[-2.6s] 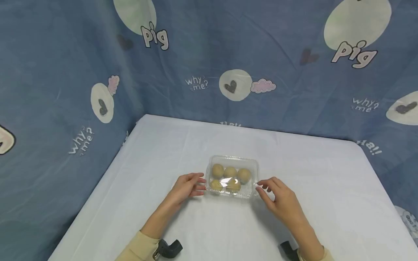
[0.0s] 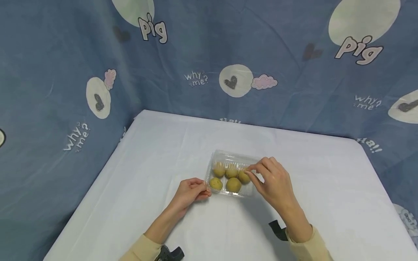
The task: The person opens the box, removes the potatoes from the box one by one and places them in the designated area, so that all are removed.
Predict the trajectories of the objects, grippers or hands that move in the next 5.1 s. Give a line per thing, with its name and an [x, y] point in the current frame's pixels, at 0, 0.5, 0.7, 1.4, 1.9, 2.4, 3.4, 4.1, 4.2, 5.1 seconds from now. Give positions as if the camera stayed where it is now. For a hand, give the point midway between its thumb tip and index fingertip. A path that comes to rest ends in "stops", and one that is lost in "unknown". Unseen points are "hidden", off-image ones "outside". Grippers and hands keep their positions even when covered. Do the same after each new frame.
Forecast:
clear plastic clamshell box: [232, 175] [233, 174] [233, 167] stops
right hand: [241, 171] [245, 158] [254, 156] [253, 178] [251, 178] [243, 178] [237, 173] [240, 174] [240, 174] [234, 181]

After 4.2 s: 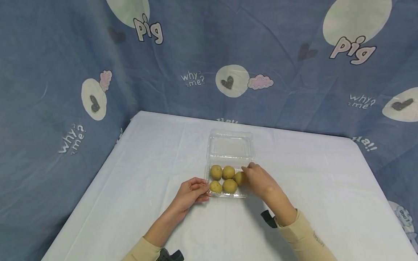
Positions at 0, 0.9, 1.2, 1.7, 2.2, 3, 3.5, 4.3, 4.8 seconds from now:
small yellow potato: [240, 178] [240, 181] [240, 181] [241, 182] [241, 182] [246, 179] [248, 179] [253, 175] [258, 173]
right hand: [237, 174] [232, 181] [232, 182] [232, 183] [232, 183] [237, 177] [241, 175] [246, 171] [252, 169]

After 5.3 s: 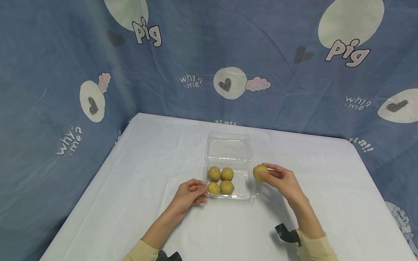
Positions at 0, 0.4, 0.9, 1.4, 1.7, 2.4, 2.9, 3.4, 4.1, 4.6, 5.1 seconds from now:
small yellow potato: [261, 173] [264, 172] [269, 171] [272, 171] [275, 173] [280, 173] [283, 174] [285, 175] stops
right hand: [255, 169] [258, 168] [263, 166] [267, 167] [270, 168] [275, 168] [278, 169] [279, 170] [280, 170] [280, 170] [284, 171]

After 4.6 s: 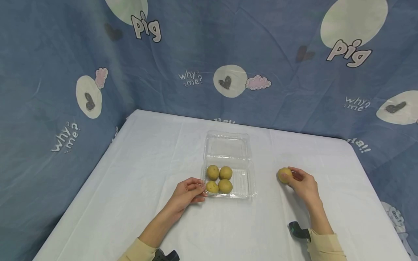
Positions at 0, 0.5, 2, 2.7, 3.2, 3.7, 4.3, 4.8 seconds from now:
right hand: [279, 170] [282, 170] [291, 182] [284, 185] [278, 185] [273, 185] [268, 183] [261, 182]

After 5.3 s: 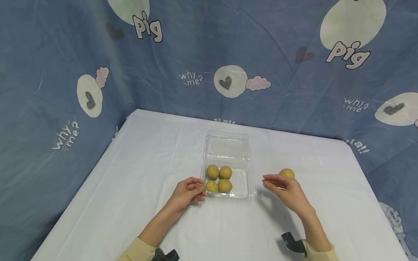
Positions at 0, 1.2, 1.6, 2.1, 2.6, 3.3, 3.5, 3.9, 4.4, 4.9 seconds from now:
right hand: [257, 180] [241, 179] [235, 180] [228, 179] [221, 181] [219, 183] stops

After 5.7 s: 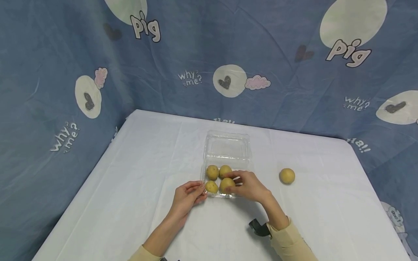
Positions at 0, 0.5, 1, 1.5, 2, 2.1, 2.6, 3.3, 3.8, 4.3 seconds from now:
small yellow potato: [227, 186] [229, 183] [231, 182] [231, 182] [232, 182] [233, 182] [235, 183] [238, 182] [242, 183] [246, 184]
right hand: [218, 183] [222, 180] [224, 178] [225, 178] [226, 178] [227, 179] [228, 179] [231, 179] [236, 179] [240, 180]

